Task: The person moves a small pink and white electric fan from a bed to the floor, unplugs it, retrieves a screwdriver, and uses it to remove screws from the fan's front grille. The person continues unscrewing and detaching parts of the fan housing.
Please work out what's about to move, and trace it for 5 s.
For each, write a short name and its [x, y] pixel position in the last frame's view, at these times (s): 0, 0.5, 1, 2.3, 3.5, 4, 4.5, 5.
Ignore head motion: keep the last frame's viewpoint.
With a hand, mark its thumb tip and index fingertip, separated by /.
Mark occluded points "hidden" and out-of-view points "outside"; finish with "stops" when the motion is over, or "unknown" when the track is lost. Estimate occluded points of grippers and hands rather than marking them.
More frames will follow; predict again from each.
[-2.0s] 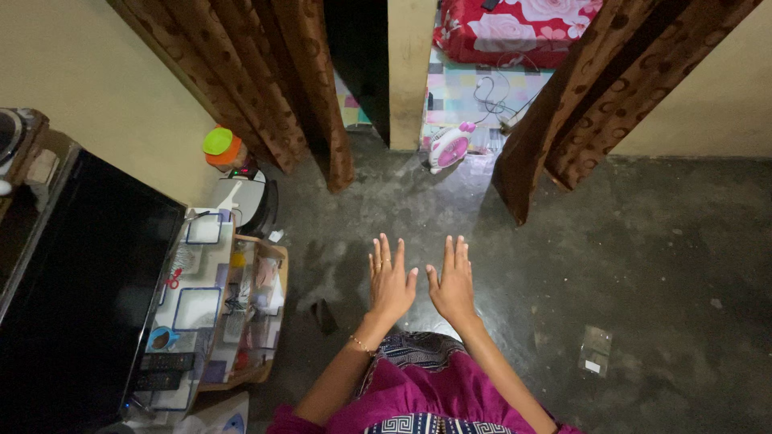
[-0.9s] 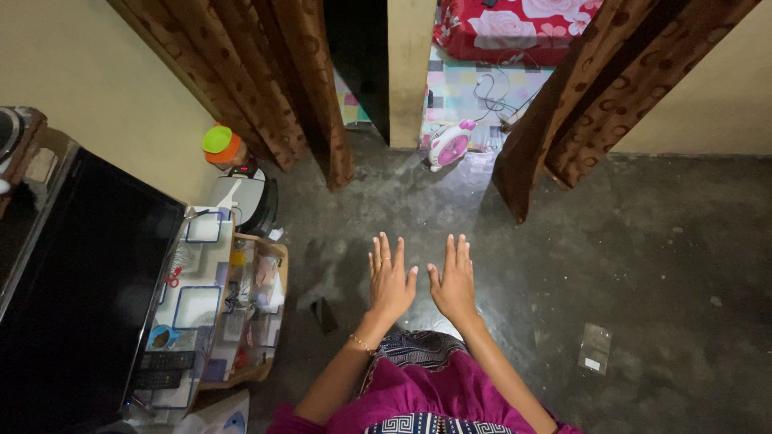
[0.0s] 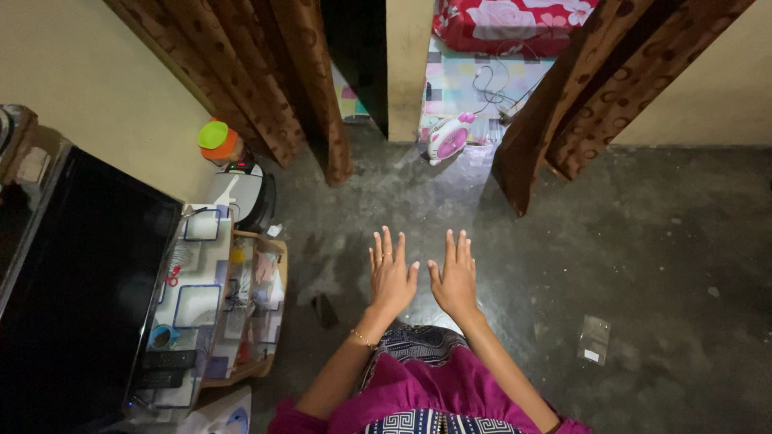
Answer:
brown patterned curtain: [595, 87] [595, 87] [595, 87] [595, 87] [595, 87] [595, 87] outside outside
left hand: [416, 265]/[399, 234] [405, 271]/[387, 238] [360, 271]/[343, 237] [479, 180]/[468, 150] outside outside outside outside
right hand: [430, 262]/[452, 232] [415, 266]/[436, 235] [370, 264]/[392, 233] [488, 169]/[510, 141] outside outside outside outside

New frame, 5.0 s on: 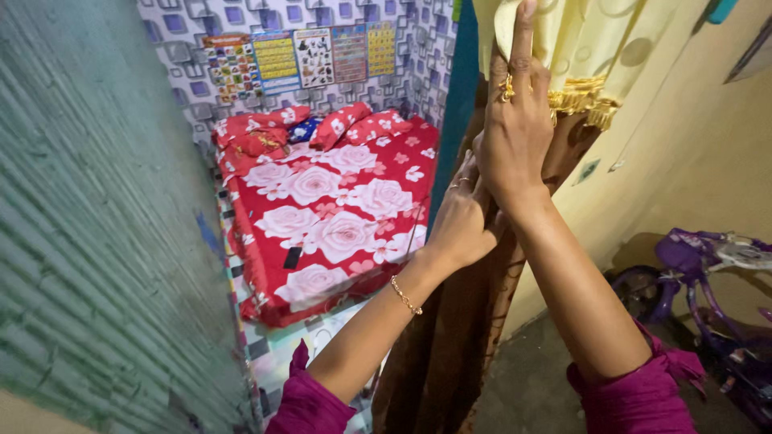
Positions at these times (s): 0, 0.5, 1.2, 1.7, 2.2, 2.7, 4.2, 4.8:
brown patterned curtain: [489, 265] [517, 237] [505, 264] [483, 379] stops
left hand: [503, 213]/[489, 154] [547, 190]/[539, 130] [524, 213]/[521, 167] [477, 254]/[471, 213] [350, 320]/[326, 284] [286, 431]/[270, 390] outside outside
right hand: [510, 83]/[507, 38] [581, 80]/[590, 27] [524, 148]/[521, 96] [435, 225]/[443, 172] [351, 308]/[356, 266] [323, 409]/[323, 365] outside outside

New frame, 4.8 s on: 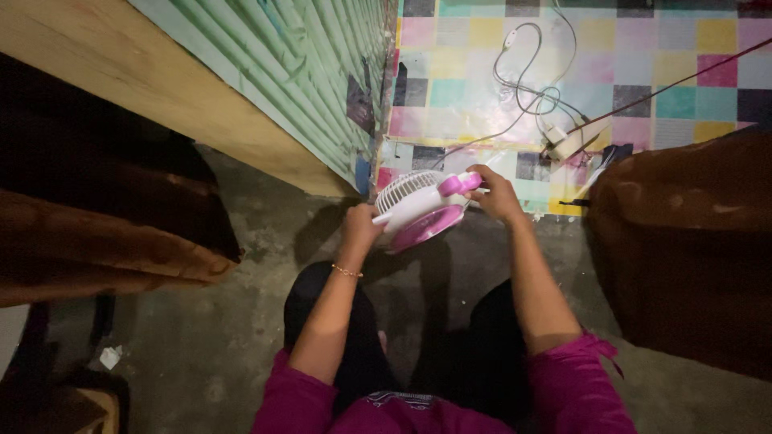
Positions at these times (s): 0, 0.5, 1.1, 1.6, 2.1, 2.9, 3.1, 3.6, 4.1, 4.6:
pink and white electric fan: [422, 210] [458, 200] [473, 193] [479, 191] [493, 191] [498, 171] [494, 166] [490, 157] stops
left hand: [386, 223]/[381, 218] [417, 163]/[410, 160] [432, 138]/[424, 142] [440, 136]/[430, 148] [456, 135]/[446, 143] [466, 134]/[454, 129] [462, 134]/[455, 125] [456, 138]/[449, 127] stops
right hand: [466, 196]/[471, 170] [512, 168]/[522, 152] [542, 151]/[534, 152] [549, 154]/[544, 152] [565, 156]/[561, 157] [568, 159]/[568, 154] [568, 158]/[570, 150] [560, 152]/[558, 153] [554, 154]/[555, 155] [551, 152]/[554, 147]

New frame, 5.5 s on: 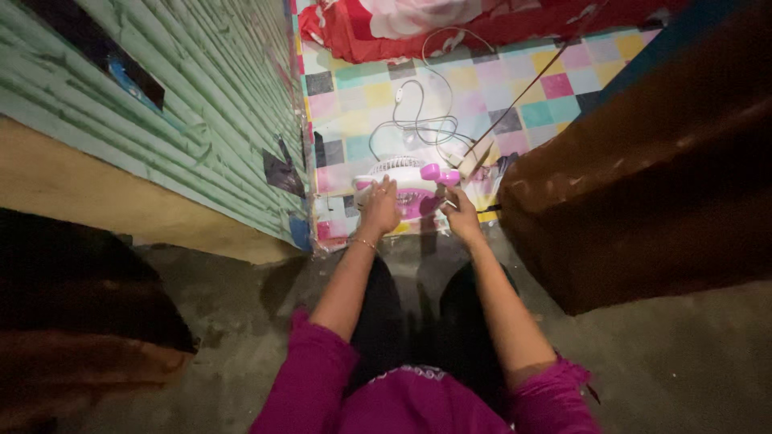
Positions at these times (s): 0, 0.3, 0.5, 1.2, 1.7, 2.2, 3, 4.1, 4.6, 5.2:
pink and white electric fan: [410, 188] [409, 186] [408, 182] [402, 165] [403, 166] [403, 168] [406, 172] [406, 171] [406, 173] [411, 177]
left hand: [395, 209]/[392, 180] [382, 202]/[390, 181] [381, 192]/[392, 173] [376, 150]/[381, 132] [378, 143]/[381, 121] [379, 141]/[386, 119] [381, 148]/[391, 126] [384, 148]/[395, 126] [383, 150]/[394, 129] [381, 169]/[395, 149]
right hand: [440, 203]/[445, 181] [446, 201]/[447, 183] [443, 189]/[447, 171] [439, 124]/[441, 133] [416, 119]/[417, 126] [402, 142]/[402, 149] [406, 146]/[406, 149] [408, 145]/[406, 149] [408, 146]/[406, 149] [418, 156]/[415, 153]

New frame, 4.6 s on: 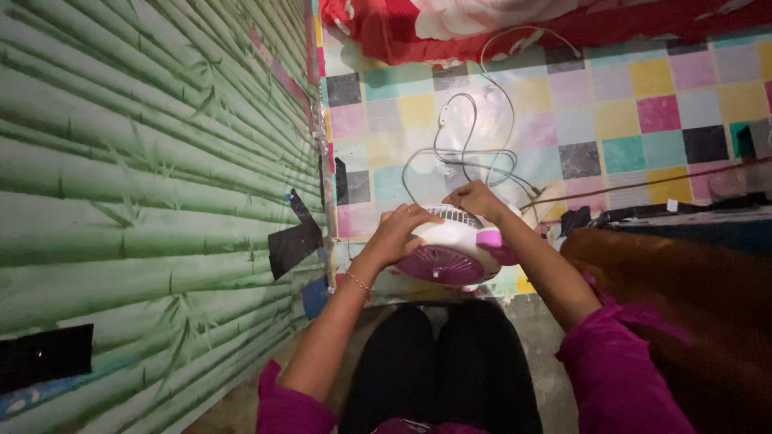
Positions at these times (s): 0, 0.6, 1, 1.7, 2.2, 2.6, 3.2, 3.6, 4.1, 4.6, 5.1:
pink and white electric fan: [446, 247] [453, 262] [440, 272] [443, 274] [455, 271] [450, 266] stops
cream power strip: [543, 205] [543, 205] [543, 205] [543, 205] [529, 222] [533, 213] [523, 210] [522, 206] [524, 204] [511, 196] [508, 193]
white charger with cable: hidden [510, 215] [510, 215] [510, 215] [510, 215] [510, 215] [510, 212] [495, 226] [490, 228] [477, 223] [480, 217]
grey fan cord with plug: [461, 154] [461, 154] [461, 154] [461, 154] [461, 154] [461, 154] [461, 154] [469, 154] [469, 148] [465, 141] [472, 135]
left hand: [423, 245]/[439, 220] [418, 271]/[439, 251] [402, 279]/[423, 263] [409, 281]/[419, 262] [430, 244]/[433, 237] [476, 217]/[479, 211] [492, 204]/[498, 196] [522, 185]/[533, 173] [526, 187]/[526, 179] [505, 177]/[504, 171] [496, 170]/[500, 163]
right hand: [451, 201]/[448, 203] [464, 227]/[460, 219] [475, 260]/[468, 250] [485, 263]/[473, 257] [513, 231]/[527, 220] [524, 213]/[557, 211] [521, 215]/[548, 207] [521, 219]/[540, 199] [518, 221]/[539, 195] [502, 210]/[520, 184] [506, 206]/[523, 185]

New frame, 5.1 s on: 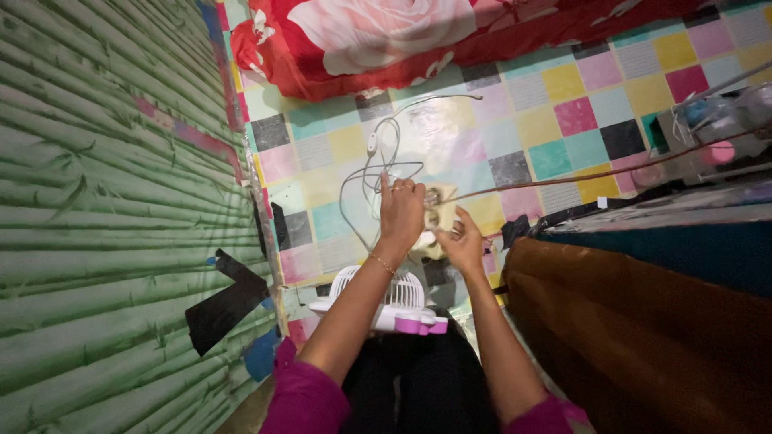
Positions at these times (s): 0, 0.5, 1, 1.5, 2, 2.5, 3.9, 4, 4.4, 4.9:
cream power strip: [438, 218] [456, 219] [476, 228] [453, 235] [444, 245] [429, 247] [436, 242] [430, 239] [473, 205] [541, 185]
white charger with cable: [423, 240] [443, 242] [465, 251] [443, 258] [433, 252] [440, 219] [428, 207] [433, 203] [468, 170] [553, 161]
left hand: [416, 201]/[419, 194] [406, 179]/[402, 174] [386, 187]/[381, 189] [411, 202]/[418, 204] [425, 221]/[431, 226] [435, 253]/[442, 251] [438, 207]/[444, 208] [446, 203]/[453, 207] [489, 160]/[495, 164] [565, 152]/[569, 144]
right hand: [438, 231]/[453, 207] [460, 233]/[471, 207] [482, 243]/[488, 222] [460, 248]/[468, 224] [450, 251]/[450, 246] [440, 205]/[452, 166] [434, 235]/[434, 206] [435, 226]/[438, 206] [483, 192]/[485, 191] [575, 171]/[575, 168]

